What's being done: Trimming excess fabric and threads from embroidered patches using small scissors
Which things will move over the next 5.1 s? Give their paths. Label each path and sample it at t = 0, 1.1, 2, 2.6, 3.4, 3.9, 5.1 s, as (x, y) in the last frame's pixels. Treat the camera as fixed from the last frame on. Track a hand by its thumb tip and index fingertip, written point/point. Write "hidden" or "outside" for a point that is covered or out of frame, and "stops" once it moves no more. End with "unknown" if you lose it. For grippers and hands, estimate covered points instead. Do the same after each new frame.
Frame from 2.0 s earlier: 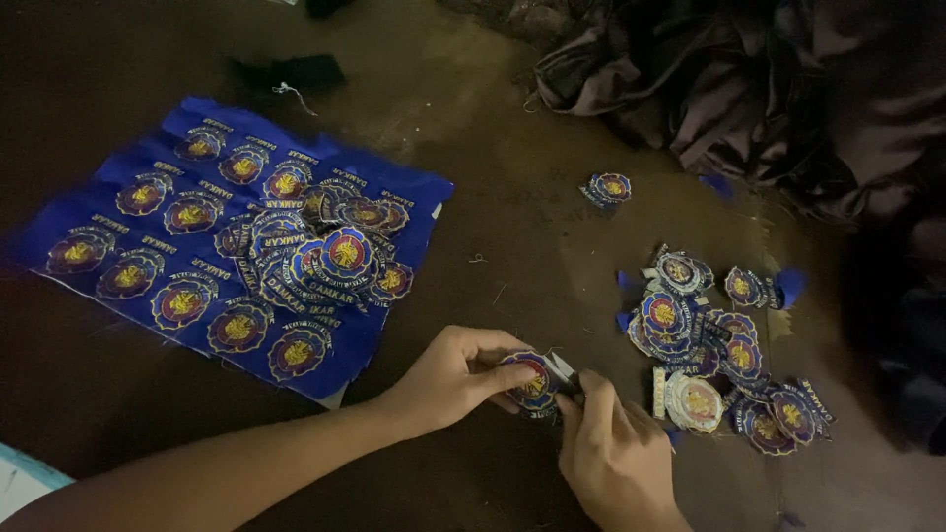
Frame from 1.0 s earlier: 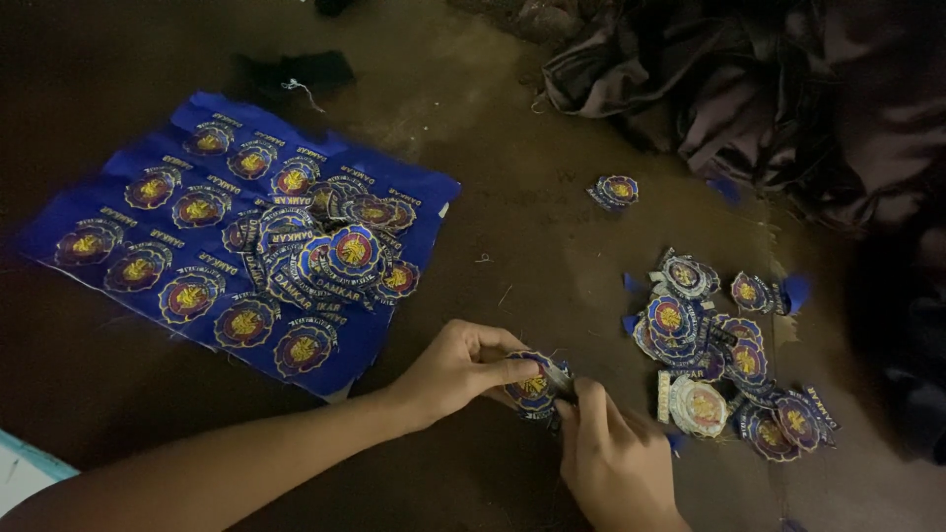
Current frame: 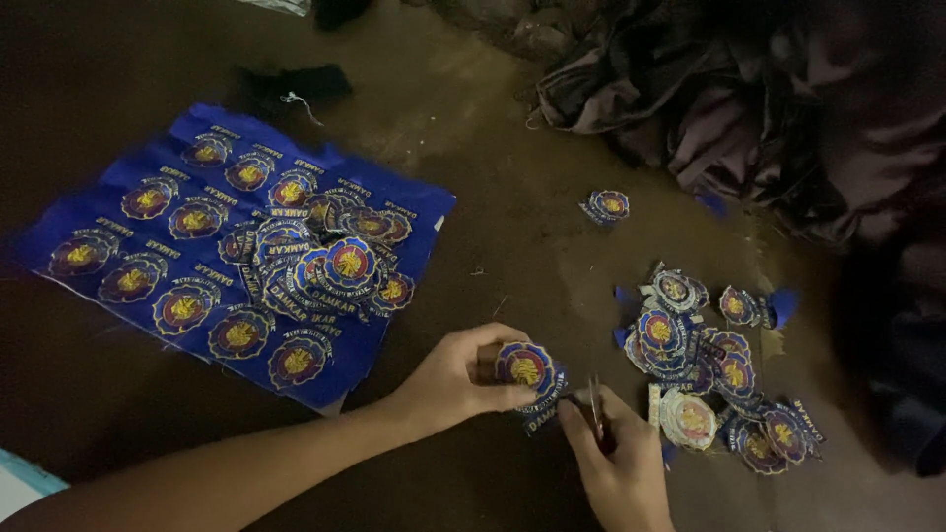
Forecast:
blue embroidered DAMKAR patch: (529, 378) (539, 366) (526, 336) (528, 340) (528, 337) (528, 336) (504, 348)
small thread snips: (597, 411) (605, 419) (556, 403) (552, 402) (547, 397) (575, 388) (555, 398)
left hand: (524, 403)/(535, 358) (522, 379)/(538, 368) (518, 386)/(528, 351) (520, 386)/(529, 354) (522, 384)/(532, 357) (521, 382)/(532, 351) (517, 392)/(522, 369)
right hand: (566, 412)/(562, 423) (576, 415)/(561, 416) (560, 416)/(575, 397) (561, 418)/(575, 394) (553, 423)/(564, 403) (574, 413)/(582, 393) (556, 420)/(573, 391)

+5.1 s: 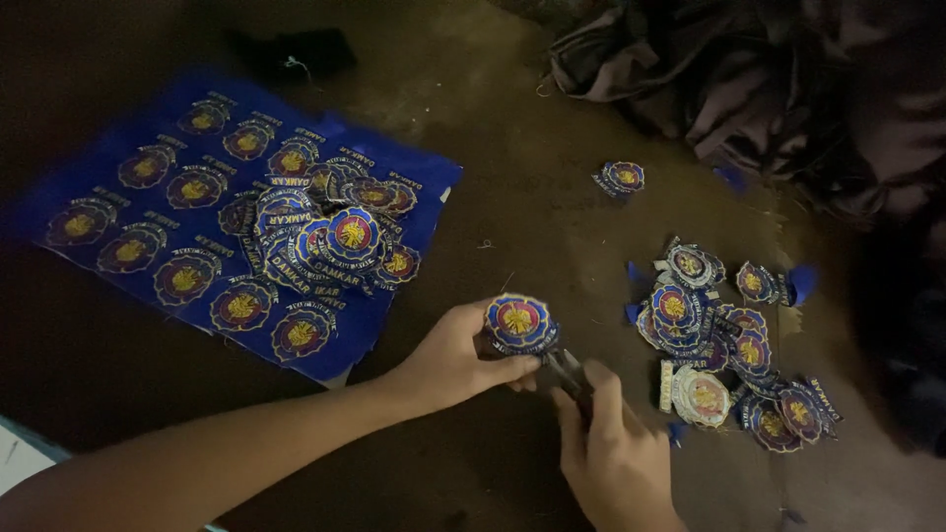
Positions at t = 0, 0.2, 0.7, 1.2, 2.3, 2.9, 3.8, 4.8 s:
blue embroidered DAMKAR patch: (520, 324) (519, 325) (524, 344) (522, 369) (534, 358) (530, 347) (526, 326) (525, 321)
small thread snips: (571, 377) (575, 376) (578, 373) (556, 388) (622, 390) (620, 381) (567, 372) (565, 375)
left hand: (532, 369)/(538, 346) (529, 367)/(537, 344) (533, 364)/(533, 365) (536, 389)/(542, 375) (541, 379)/(544, 375) (540, 363)/(548, 357) (530, 369)/(540, 326) (530, 363)/(538, 325)
right hand: (570, 399)/(590, 370) (572, 395)/(590, 371) (574, 388)/(561, 379) (559, 404)/(553, 400) (569, 389)/(570, 380) (594, 380)/(583, 408) (568, 393)/(589, 366) (567, 395)/(582, 366)

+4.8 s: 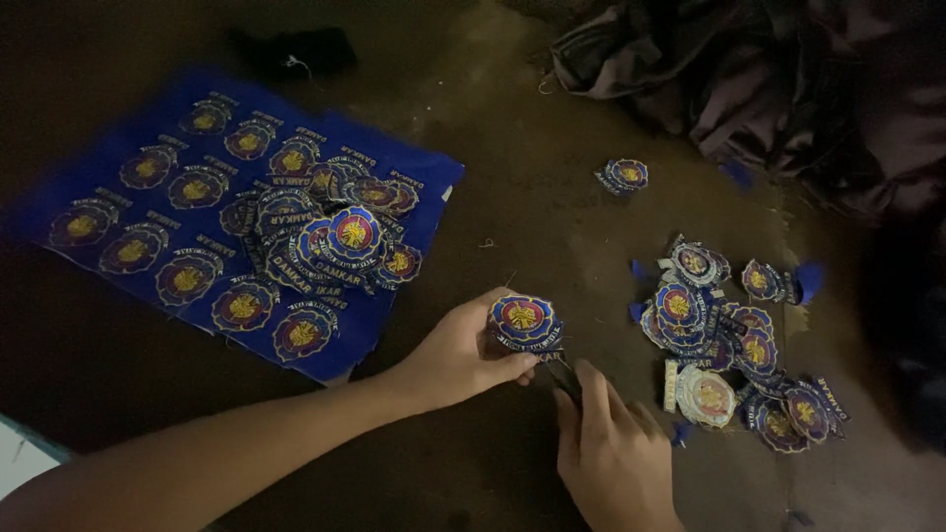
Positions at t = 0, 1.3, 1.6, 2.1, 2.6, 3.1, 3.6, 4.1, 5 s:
left hand: (530, 367)/(538, 329) (532, 366)/(543, 336) (532, 366)/(539, 350) (523, 352)/(536, 325) (522, 355)/(538, 323) (523, 364)/(539, 327) (527, 365)/(540, 335) (526, 368)/(541, 339) (528, 366)/(526, 364)

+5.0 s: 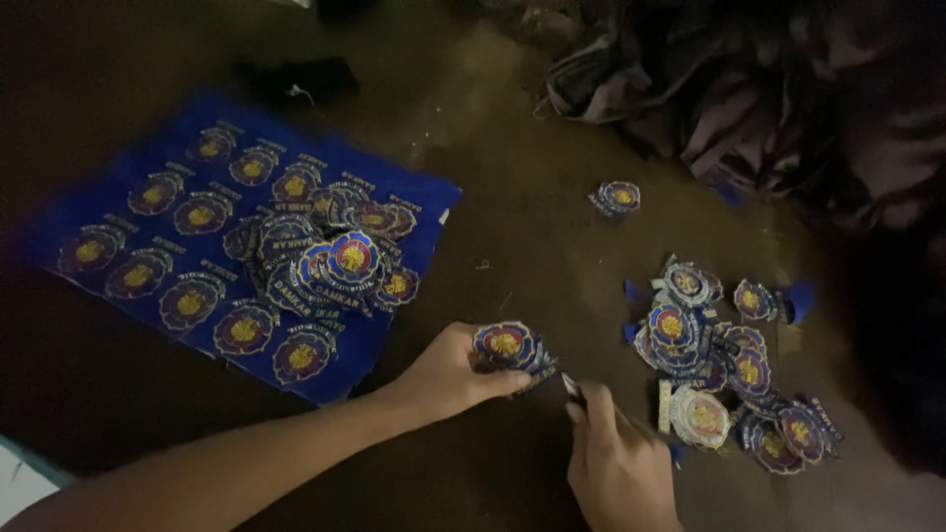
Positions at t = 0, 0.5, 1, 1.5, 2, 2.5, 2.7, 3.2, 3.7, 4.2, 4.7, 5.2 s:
blue embroidered DAMKAR patch: (510, 350) (523, 389) (522, 385) (519, 394) (519, 396) (519, 396) (521, 394) (520, 397) (423, 288) (359, 306) stops
small thread snips: (572, 389) (600, 421) (596, 405) (551, 407) (558, 415) (558, 415) (560, 413) (558, 421) (703, 379) (733, 410) (747, 413) (625, 421)
embroidered DAMKAR patch with white backing: (696, 415) (696, 415) (696, 415) (696, 415) (696, 415) (696, 415) (696, 415) (696, 415) (696, 415) (718, 432) (713, 410) (548, 412)
left hand: (522, 385)/(520, 383) (529, 404)/(522, 404) (525, 396)/(534, 380) (520, 407)/(534, 382) (533, 410)/(533, 386) (532, 408)/(532, 386) (531, 407)/(533, 382) (535, 409)/(535, 388) (427, 274)/(429, 252) (392, 295)/(350, 293) (528, 358)/(539, 328) (530, 420)/(537, 391)
right hand: (580, 412)/(586, 393) (559, 415)/(557, 415) (571, 413)/(568, 395) (560, 421)/(547, 412) (564, 416)/(552, 441) (565, 411)/(556, 442) (567, 412)/(552, 435) (566, 416)/(556, 443) (677, 366)/(710, 357) (713, 448)/(726, 389) (702, 398)/(704, 389) (598, 408)/(609, 367)

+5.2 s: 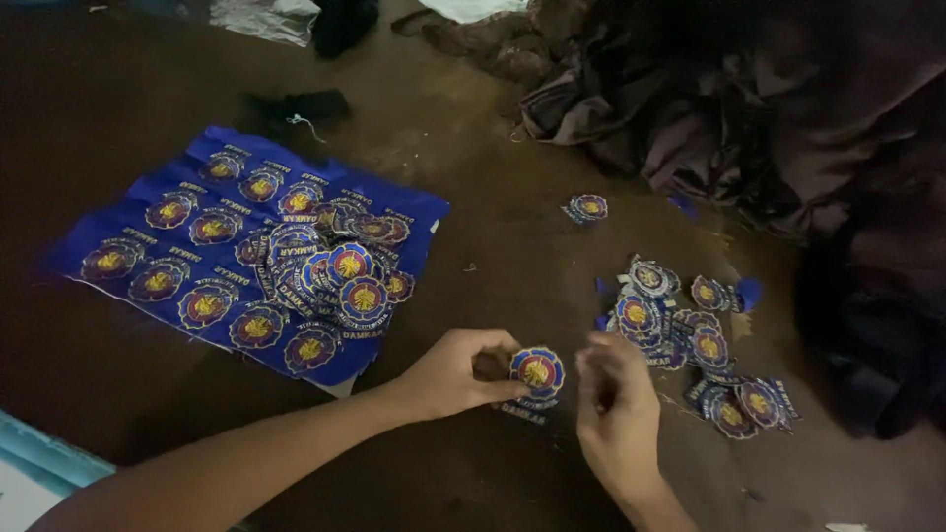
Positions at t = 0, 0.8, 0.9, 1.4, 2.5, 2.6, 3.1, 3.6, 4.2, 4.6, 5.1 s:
small thread snips: (605, 393) (590, 393) (590, 394) (585, 395) (544, 375) (541, 374) (540, 375) (539, 370) (532, 377) (545, 376) (545, 379)
embroidered DAMKAR patch with white backing: (535, 378) (533, 365) (532, 367) (527, 373) (518, 339) stops
left hand: (520, 397)/(525, 372) (514, 367)/(519, 370) (513, 371)/(524, 362) (513, 368)/(523, 365) (504, 348)/(514, 341) stops
right hand: (581, 385)/(588, 346) (556, 375)/(556, 363) (555, 377)/(557, 363) (551, 379)/(561, 359) (544, 393)/(558, 366) (544, 391)/(557, 363) (541, 392)/(558, 366) (542, 397)/(554, 373) (539, 396)/(544, 378) (546, 391)/(563, 370) (546, 391)/(560, 372)

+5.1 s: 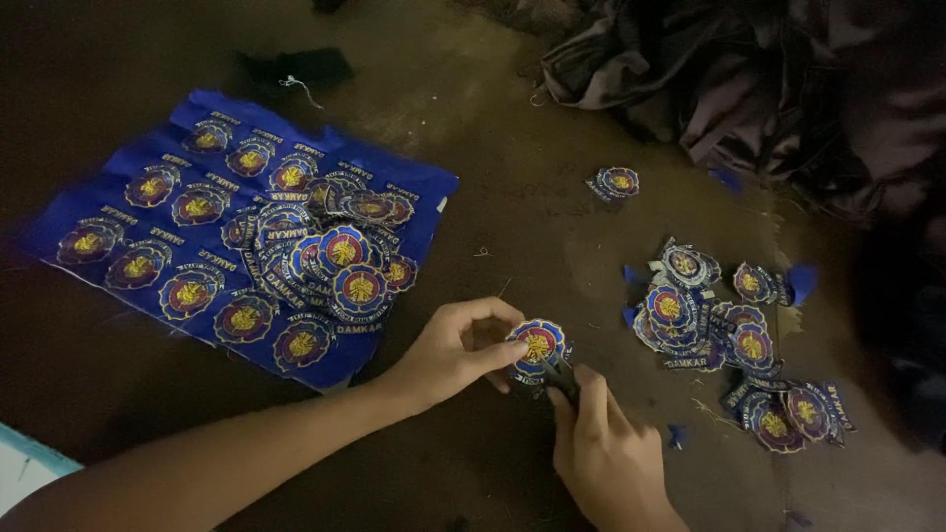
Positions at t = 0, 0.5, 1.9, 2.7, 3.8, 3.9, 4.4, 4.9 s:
right hand: (563, 395)/(580, 376) (561, 400)/(577, 380) (560, 403)/(580, 383) (559, 404)/(575, 386) (559, 402)/(580, 377) (558, 404)/(579, 378) (555, 404)/(566, 387) (554, 407)/(567, 392)

